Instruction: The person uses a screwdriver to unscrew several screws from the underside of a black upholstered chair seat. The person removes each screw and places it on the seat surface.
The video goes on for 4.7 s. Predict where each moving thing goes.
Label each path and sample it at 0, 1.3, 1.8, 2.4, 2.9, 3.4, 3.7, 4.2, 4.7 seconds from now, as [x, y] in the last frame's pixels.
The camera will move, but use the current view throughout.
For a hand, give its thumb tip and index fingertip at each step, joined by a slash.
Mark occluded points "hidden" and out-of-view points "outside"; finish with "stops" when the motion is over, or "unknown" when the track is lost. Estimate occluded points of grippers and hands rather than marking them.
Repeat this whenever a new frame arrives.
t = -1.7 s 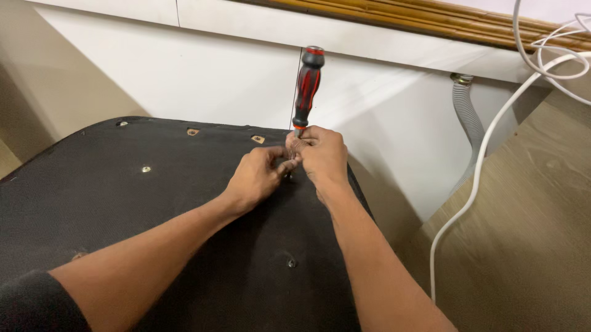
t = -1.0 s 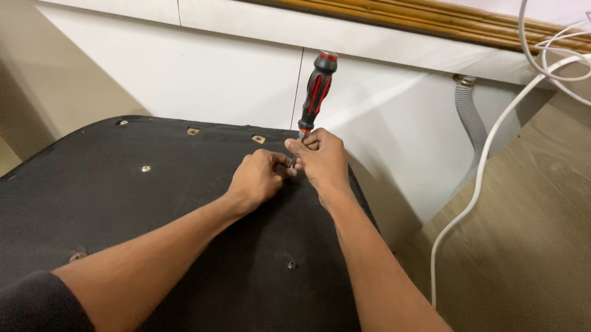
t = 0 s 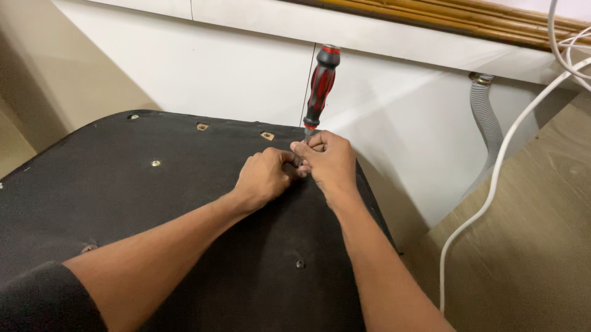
red and black screwdriver: [315, 106] [316, 104] [310, 104] [311, 105] [299, 102] [306, 103] [311, 103] [324, 105] [325, 154]
small black screw: hidden hidden hidden hidden hidden hidden hidden [292, 176] [314, 218]
left hand: [302, 171]/[294, 171] [297, 175]/[295, 170] [299, 174]/[295, 169] [298, 174]/[295, 171] [300, 174]/[294, 169] [295, 172]/[296, 165] [299, 172]/[294, 165] [285, 144]/[290, 145] [271, 149]/[286, 147]
right hand: [296, 145]/[303, 152] [309, 124]/[298, 126] [304, 116]/[296, 114] [305, 115]/[294, 117] [293, 113]/[284, 111] [303, 116]/[294, 115] [304, 112]/[296, 109] [317, 108]/[308, 110] [330, 149]/[316, 156]

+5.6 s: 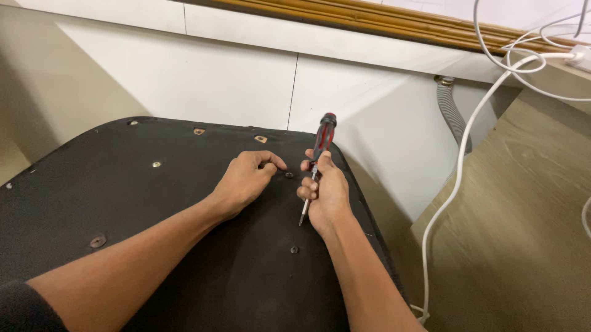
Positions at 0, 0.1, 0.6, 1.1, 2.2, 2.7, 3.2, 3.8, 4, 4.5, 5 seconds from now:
small black screw: [300, 223] [301, 228] [295, 249] [298, 246] [300, 240] [301, 243] hidden hidden hidden hidden hidden
left hand: [271, 166]/[281, 172] [271, 168]/[281, 173] [270, 174]/[280, 178] [271, 187]/[283, 189] [302, 228]/[307, 225] [307, 234]/[302, 227] [306, 241]/[298, 238] [307, 247]/[295, 238] [306, 251]/[299, 245] [306, 252]/[304, 241] [306, 251]/[308, 236]
right hand: [329, 153]/[310, 155] [323, 151]/[307, 156] [315, 157]/[298, 158] [312, 157]/[302, 152] [314, 157]/[306, 153] [321, 154]/[301, 155] [322, 156]/[304, 157] [317, 156]/[299, 157] [321, 154]/[295, 148] [331, 153]/[310, 152] [331, 154]/[316, 145]

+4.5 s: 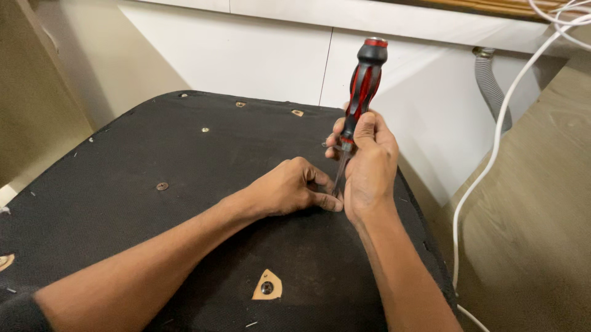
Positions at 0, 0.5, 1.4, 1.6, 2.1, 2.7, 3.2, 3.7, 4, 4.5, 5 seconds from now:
left hand: [339, 210]/[336, 203] [339, 208]/[340, 198] [341, 197]/[332, 192] [342, 198]/[327, 199] [341, 200]/[331, 191] [340, 198]/[326, 194] [343, 203]/[327, 200] [340, 193]/[330, 191] [338, 198]/[328, 192] [341, 203]/[328, 191] [340, 192]/[336, 190]
right hand: [368, 108]/[347, 113] [368, 110]/[352, 106] [354, 113]/[352, 108] [360, 110]/[337, 107] [346, 116]/[352, 108] [354, 111]/[342, 108] [348, 108]/[348, 110] [358, 111]/[353, 103] [344, 116]/[355, 112] [362, 115]/[353, 110] [355, 116]/[341, 115]

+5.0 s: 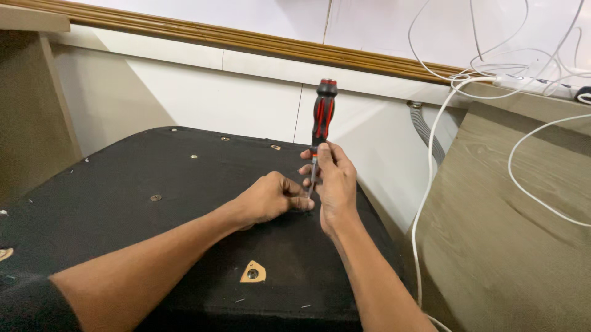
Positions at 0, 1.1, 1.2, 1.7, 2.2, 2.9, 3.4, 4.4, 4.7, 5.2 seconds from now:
right hand: [321, 145]/[311, 145] [307, 151]/[311, 145] [310, 150]/[306, 145] [324, 145]/[314, 144] [317, 148]/[310, 147] [324, 144]/[315, 142] [324, 143]/[314, 142] [315, 144]/[319, 140] [317, 144]/[321, 143] [328, 141]/[313, 142]

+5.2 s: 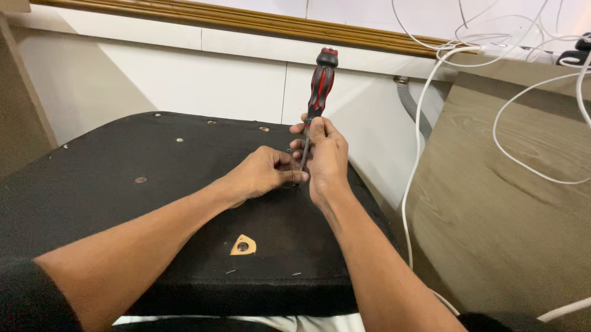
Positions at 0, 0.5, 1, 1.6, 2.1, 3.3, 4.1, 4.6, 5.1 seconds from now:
right hand: [315, 114]/[300, 117] [303, 117]/[302, 118] [297, 117]/[305, 116] [315, 113]/[301, 116] [303, 120]/[307, 116] [316, 117]/[296, 118] [305, 133]/[295, 135] [302, 138]/[299, 138] [295, 148]/[298, 145]

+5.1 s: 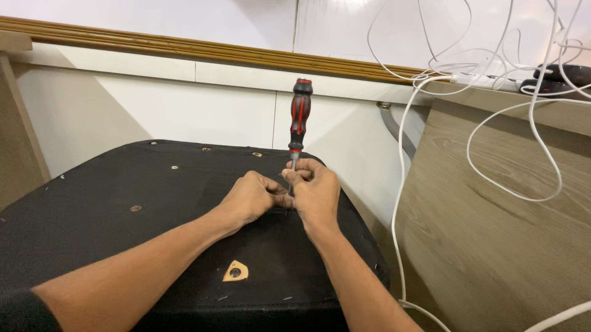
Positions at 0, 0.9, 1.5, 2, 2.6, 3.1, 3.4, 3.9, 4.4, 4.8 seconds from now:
red and black screwdriver: [297, 134] [305, 133] [301, 132] [311, 134] [308, 133] stops
right hand: [286, 172]/[289, 169] [294, 169]/[287, 165] [296, 174]/[291, 165] [297, 171]/[296, 164] [297, 171]/[293, 169] [288, 172]/[292, 169] [291, 170]/[286, 167] [298, 174]/[293, 164] [289, 176]/[291, 168] [288, 170]/[288, 171]

